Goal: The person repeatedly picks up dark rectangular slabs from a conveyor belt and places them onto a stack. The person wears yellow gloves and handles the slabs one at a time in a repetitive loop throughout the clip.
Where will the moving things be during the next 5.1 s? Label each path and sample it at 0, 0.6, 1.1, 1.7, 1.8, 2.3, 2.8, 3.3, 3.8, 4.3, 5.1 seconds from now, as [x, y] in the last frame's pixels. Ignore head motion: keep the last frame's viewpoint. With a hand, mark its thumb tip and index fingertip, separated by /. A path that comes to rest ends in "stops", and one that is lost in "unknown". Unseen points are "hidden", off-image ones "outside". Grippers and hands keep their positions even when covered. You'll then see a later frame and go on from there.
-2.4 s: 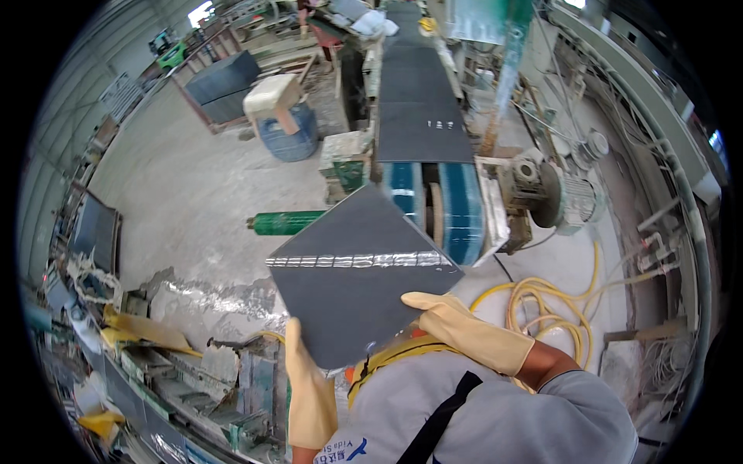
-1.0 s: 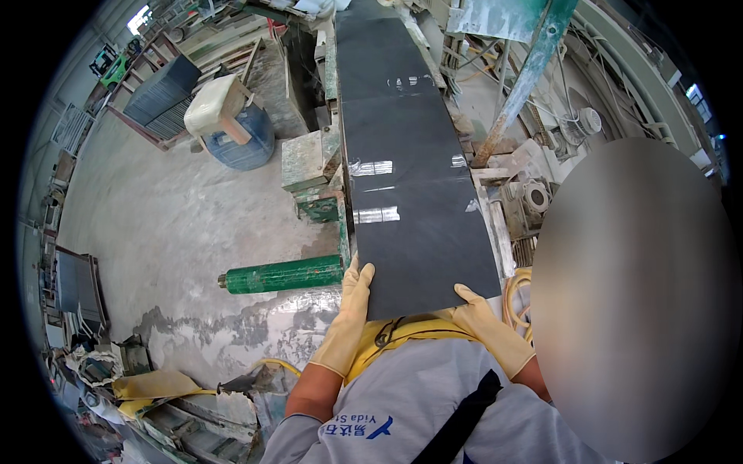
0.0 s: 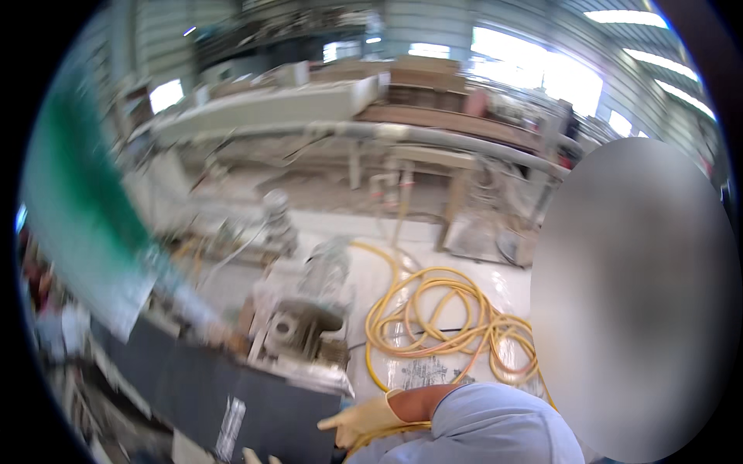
dark gray stone slab: [279, 425] [266, 437] stops
left hand: [278, 460]/[255, 452] [344, 415]/[342, 398] [340, 406]/[336, 391] [319, 452]/[304, 440] [313, 460]/[298, 449] outside outside outside outside outside unknown
right hand: [349, 430]/[346, 432] [408, 401]/[410, 404] [413, 395]/[420, 401] [398, 394]/[401, 401] [397, 390]/[400, 397] [357, 428]/[344, 424] [314, 437]/[303, 438] outside [302, 440]/[296, 445] [304, 423]/[295, 425] outside

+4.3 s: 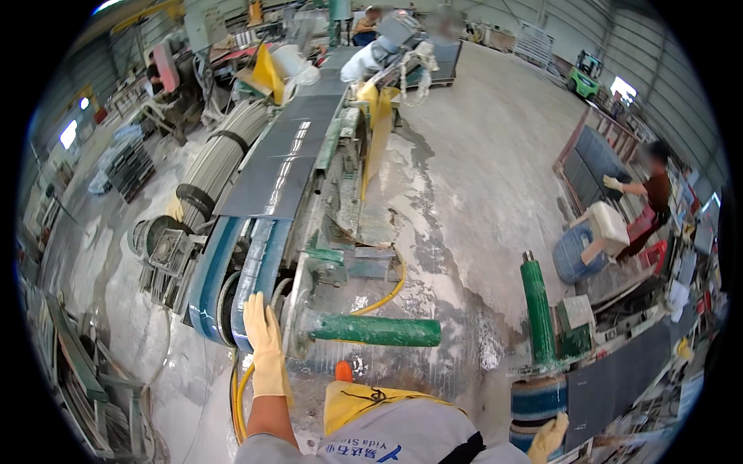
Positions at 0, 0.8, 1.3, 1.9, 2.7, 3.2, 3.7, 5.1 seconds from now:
left hand: [269, 310]/[262, 296] [283, 239]/[282, 224] [297, 221]/[292, 207] [302, 220]/[295, 200] [309, 222]/[296, 195] [307, 222]/[297, 196] stops
right hand: [557, 420]/[561, 414] [456, 355]/[457, 355] [456, 338]/[454, 337] [442, 338]/[441, 336] [444, 333]/[443, 332] [445, 347]/[443, 346] stops

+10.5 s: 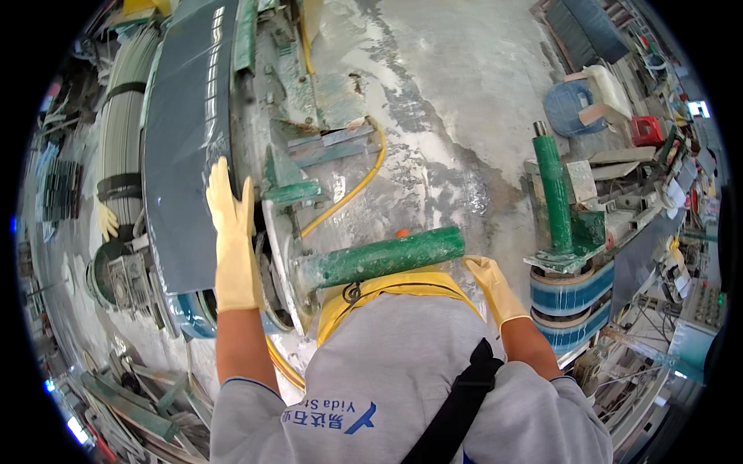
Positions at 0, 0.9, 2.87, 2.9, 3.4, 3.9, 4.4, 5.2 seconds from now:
dark gray stone slab: [188, 218] [197, 239] [581, 329] [586, 329] [602, 325] [612, 304] stops
left hand: [245, 182]/[221, 161] [211, 299]/[191, 291] [550, 305]/[552, 291] [558, 302]/[560, 293] [599, 297]/[598, 285] [604, 275]/[601, 267] [600, 267]/[600, 262] [405, 228]/[391, 207]
right hand: [466, 262]/[462, 258] [464, 278]/[462, 274] [562, 338]/[555, 320] [559, 341]/[555, 325] [565, 337]/[565, 330] [580, 323]/[578, 318] [578, 316]/[573, 309] [551, 288]/[531, 287]

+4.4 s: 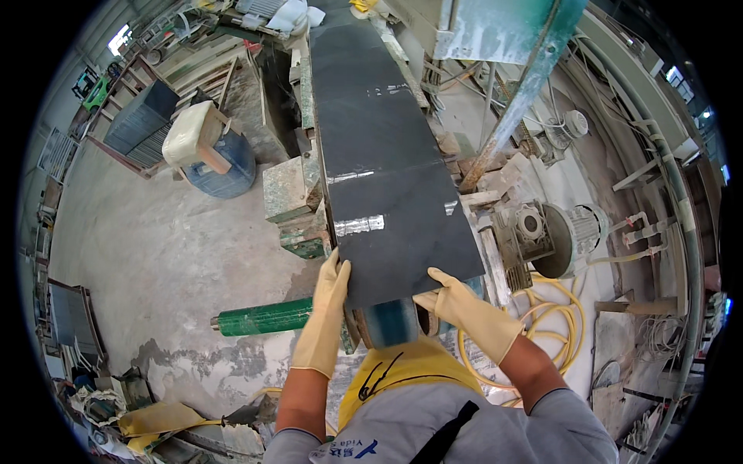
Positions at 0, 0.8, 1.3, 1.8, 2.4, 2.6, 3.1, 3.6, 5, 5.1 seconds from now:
dark gray stone slab: [403, 232] [392, 255] [392, 255] [392, 255] [392, 255] [392, 255] [392, 255] [392, 255] hidden hidden
left hand: [348, 265]/[345, 248] outside outside outside outside outside outside outside outside outside
right hand: [430, 274]/[420, 280] [368, 369]/[368, 384] [339, 412]/[337, 422] [308, 463]/[312, 457] [330, 451]/[325, 454] [324, 451]/[325, 455] [293, 448]/[296, 447] [283, 446]/[288, 443] unknown

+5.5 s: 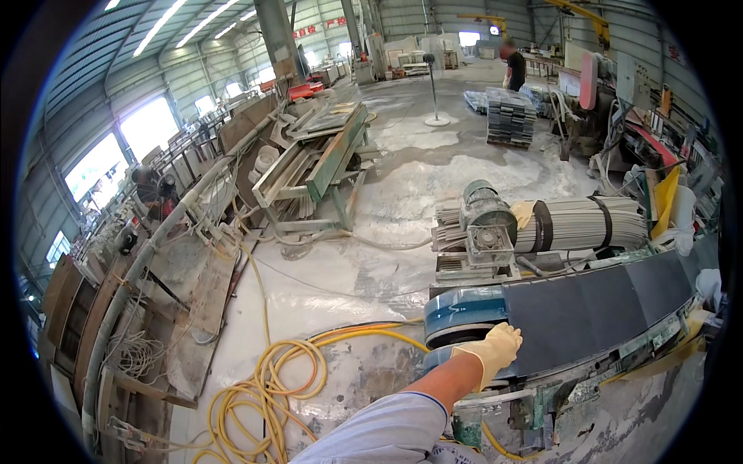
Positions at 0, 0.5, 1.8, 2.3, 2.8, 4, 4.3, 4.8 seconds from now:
left hand: [511, 359]/[518, 339] [508, 359]/[514, 339] [498, 360]/[505, 340] [494, 359]/[502, 341] [492, 359]/[499, 341] [484, 309]/[488, 288] [494, 299]/[498, 281] [470, 296]/[481, 282]

